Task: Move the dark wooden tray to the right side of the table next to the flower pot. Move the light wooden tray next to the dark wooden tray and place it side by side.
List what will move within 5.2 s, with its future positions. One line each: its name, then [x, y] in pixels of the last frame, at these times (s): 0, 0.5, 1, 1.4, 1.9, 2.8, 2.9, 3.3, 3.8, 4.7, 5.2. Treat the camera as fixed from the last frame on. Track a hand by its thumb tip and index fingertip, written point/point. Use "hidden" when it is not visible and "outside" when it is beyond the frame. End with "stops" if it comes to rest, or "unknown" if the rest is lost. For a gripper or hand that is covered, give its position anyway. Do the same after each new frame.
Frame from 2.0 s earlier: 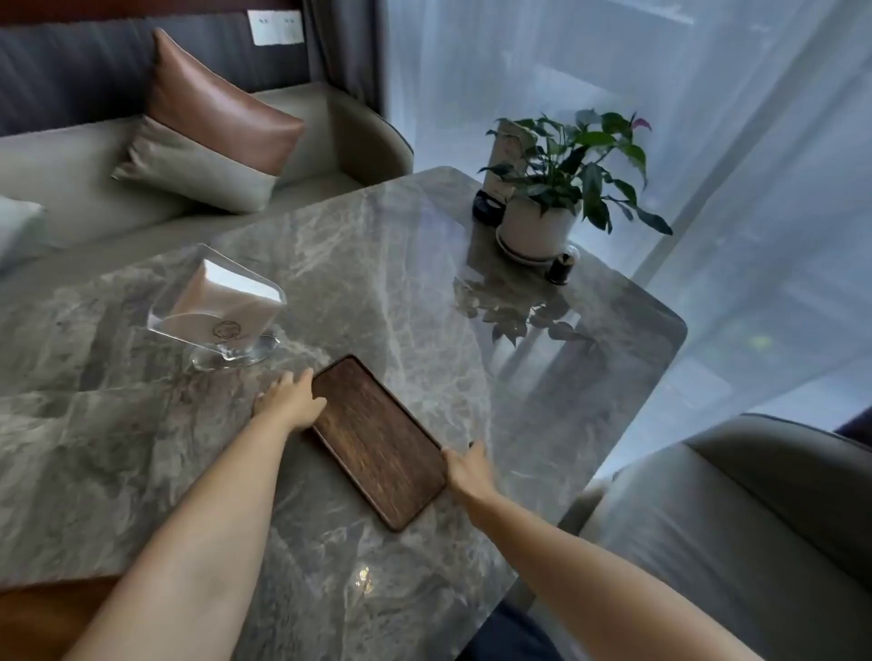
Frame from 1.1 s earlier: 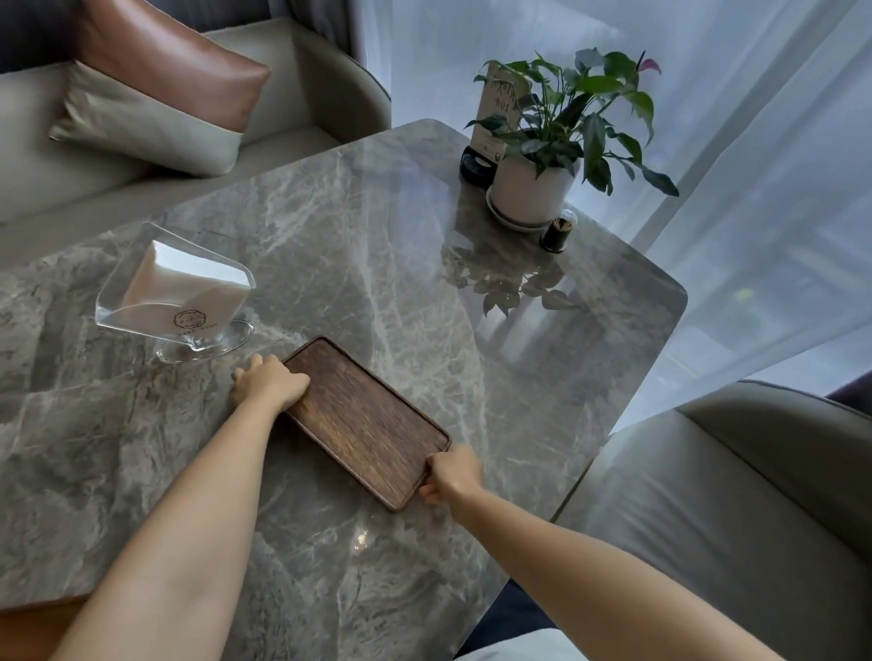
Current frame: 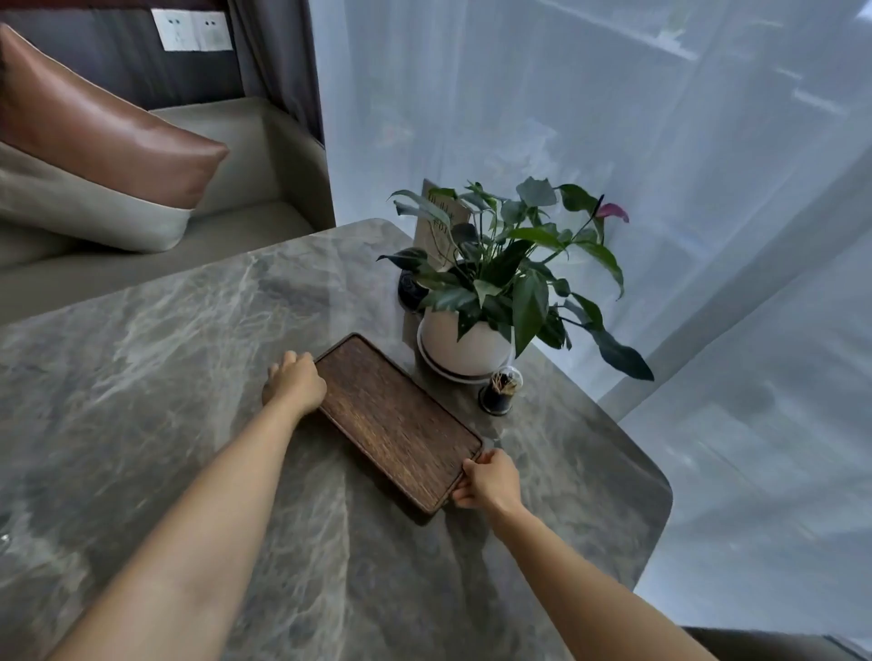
dark wooden tray: [395, 423] [412, 405] [415, 403] [398, 397] stops
light wooden tray: outside outside outside outside outside outside outside outside outside [232, 645] [322, 509]
left hand: [303, 378]/[305, 362] [334, 361]/[331, 350] [341, 353]/[338, 348] [347, 358]/[322, 327] [189, 386]/[153, 319] unknown
right hand: [471, 460]/[473, 466] [478, 444]/[481, 445] [472, 448]/[475, 444] [474, 428]/[487, 427] [325, 400]/[377, 339] unknown

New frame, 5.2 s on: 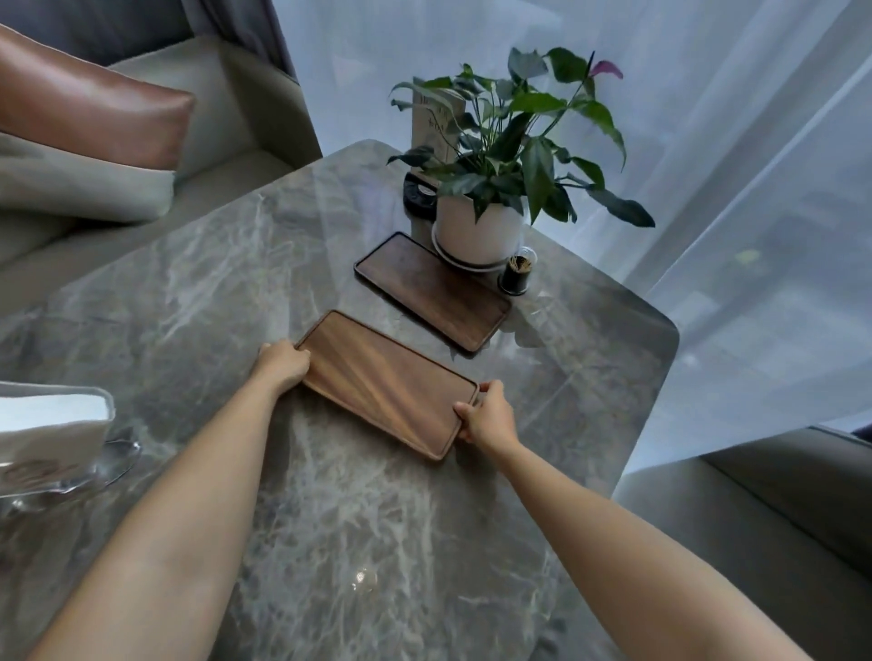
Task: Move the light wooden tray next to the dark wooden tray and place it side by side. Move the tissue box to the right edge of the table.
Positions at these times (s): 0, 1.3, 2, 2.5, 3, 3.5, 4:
light wooden tray: [387, 383] [386, 338] [371, 333] stops
clear acrylic tissue holder with tissues: [48, 439] [48, 439] [48, 439] [48, 439] [48, 439] [36, 434] [159, 382]
left hand: [300, 353]/[291, 357] [309, 309]/[300, 304] [225, 266]/[178, 215] outside outside outside [120, 427]/[87, 376]
right hand: [456, 402]/[474, 393] [461, 363]/[467, 363] [342, 304]/[384, 262] [11, 370]/[35, 263] outside [31, 460]/[51, 371] [169, 397]/[194, 318]

